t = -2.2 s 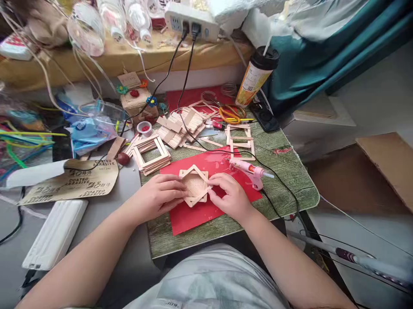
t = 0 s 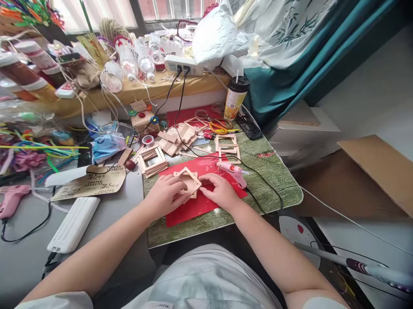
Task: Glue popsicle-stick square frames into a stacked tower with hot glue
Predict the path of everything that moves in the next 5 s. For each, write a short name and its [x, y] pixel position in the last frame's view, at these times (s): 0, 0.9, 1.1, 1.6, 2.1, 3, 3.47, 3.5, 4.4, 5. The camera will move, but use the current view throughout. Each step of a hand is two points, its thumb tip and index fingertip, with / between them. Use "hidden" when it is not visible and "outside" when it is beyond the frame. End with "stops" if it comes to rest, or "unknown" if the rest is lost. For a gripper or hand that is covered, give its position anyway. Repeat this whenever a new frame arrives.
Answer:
pink hot glue gun: [234, 172] [232, 171] [232, 171] [221, 197] stops
right hand: [202, 188]/[197, 180] [229, 181]/[231, 172] [232, 179]/[231, 175] [221, 208]/[220, 207] [217, 206]/[222, 206] [213, 203]/[223, 206] [213, 202]/[221, 206] [213, 202]/[221, 206] stops

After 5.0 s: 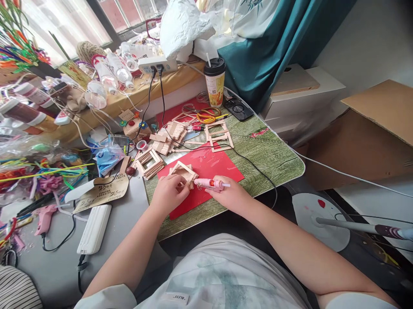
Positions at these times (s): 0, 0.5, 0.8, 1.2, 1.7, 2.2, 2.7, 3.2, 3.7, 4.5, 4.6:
pink hot glue gun: [212, 185] [212, 184] [212, 183] [212, 182] [229, 168] [231, 157] stops
left hand: [188, 186]/[185, 188] [189, 185]/[186, 188] [189, 185]/[186, 188] [189, 186]/[186, 188] [187, 187]/[185, 188] [179, 181]/[178, 182] [164, 179]/[168, 174] [163, 181]/[169, 179] [163, 180]/[169, 179] [166, 179]/[167, 178] [166, 178]/[166, 177]
right hand: [208, 190]/[218, 191] [207, 190]/[215, 191] [208, 189]/[217, 190] [209, 189]/[218, 189] [225, 173]/[229, 175] [226, 163]/[232, 163] [220, 189]/[215, 186] [193, 176]/[185, 174] [189, 179]/[186, 176] [188, 180]/[188, 174] [188, 179]/[189, 170]

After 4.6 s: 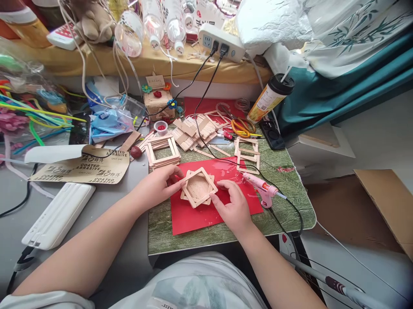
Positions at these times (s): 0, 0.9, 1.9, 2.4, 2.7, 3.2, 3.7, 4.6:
left hand: [186, 183]/[182, 179] [189, 185]/[183, 182] [187, 186]/[190, 173] [186, 174]/[187, 172] [188, 179]/[188, 174] [190, 182]/[192, 176] [186, 191]/[190, 183] [186, 189]/[190, 180]
right hand: [213, 194]/[217, 185] [209, 196]/[213, 187] [217, 198]/[220, 177] [212, 192]/[214, 173] [211, 187]/[208, 178] [212, 189]/[210, 178] [215, 197]/[213, 185] [214, 197]/[212, 184]

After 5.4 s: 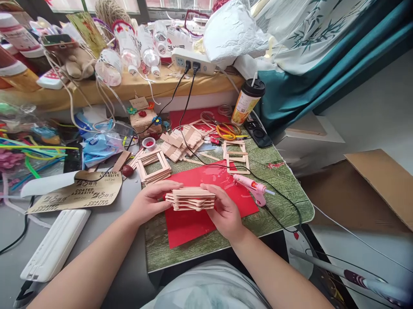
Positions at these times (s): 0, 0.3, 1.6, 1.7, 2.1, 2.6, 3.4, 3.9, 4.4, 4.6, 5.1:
left hand: [173, 203]/[178, 187] [171, 202]/[176, 188] [173, 204]/[178, 192] [173, 204]/[178, 192] [174, 204]/[178, 190] [173, 198]/[178, 187] [176, 199]/[178, 191] [179, 197]/[179, 193] [177, 196]/[180, 192] [174, 189]/[178, 180] [177, 193]/[178, 182]
right hand: [205, 206]/[207, 188] [204, 206]/[205, 186] [206, 206]/[202, 195] [205, 207]/[202, 195] [203, 205]/[201, 189] [200, 204]/[198, 188] [202, 201]/[202, 188] [202, 199]/[202, 188] [200, 202]/[201, 190] [202, 204]/[201, 191] [208, 204]/[202, 198]

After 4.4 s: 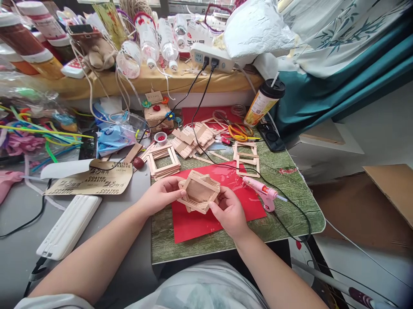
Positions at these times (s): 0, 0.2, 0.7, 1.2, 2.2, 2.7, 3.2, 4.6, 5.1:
star-shaped popsicle-stick tower: [199, 191] [195, 192] [196, 194] [194, 194] [191, 195] [192, 197] [195, 195] [199, 192] [198, 189]
left hand: [187, 193]/[189, 189] [185, 186]/[188, 176] [187, 190]/[187, 178] [175, 182]/[178, 182] [178, 179]/[180, 180] [185, 193]/[190, 187] [186, 197]/[189, 188] [202, 215]/[199, 211] [198, 209]/[194, 213]
right hand: [209, 201]/[211, 188] [211, 203]/[211, 190] [217, 203]/[212, 196] [213, 197]/[208, 187] [198, 184]/[195, 185] [194, 183]/[196, 186] [204, 226]/[201, 230] [210, 194]/[214, 195] [225, 194]/[222, 194]

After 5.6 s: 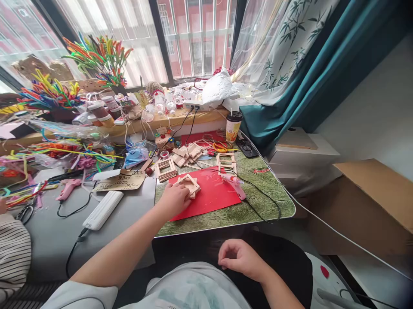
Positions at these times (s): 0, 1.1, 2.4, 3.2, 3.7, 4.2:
left hand: [189, 200]/[186, 200] [167, 176]/[170, 173] [169, 182]/[172, 179] [177, 191]/[180, 188] [170, 184]/[173, 181] [173, 182]/[175, 184]
right hand: [218, 265]/[221, 263] [209, 191]/[203, 182] [193, 173]/[190, 171] [193, 185]/[191, 186] [196, 183]/[191, 180] [198, 187]/[193, 184]

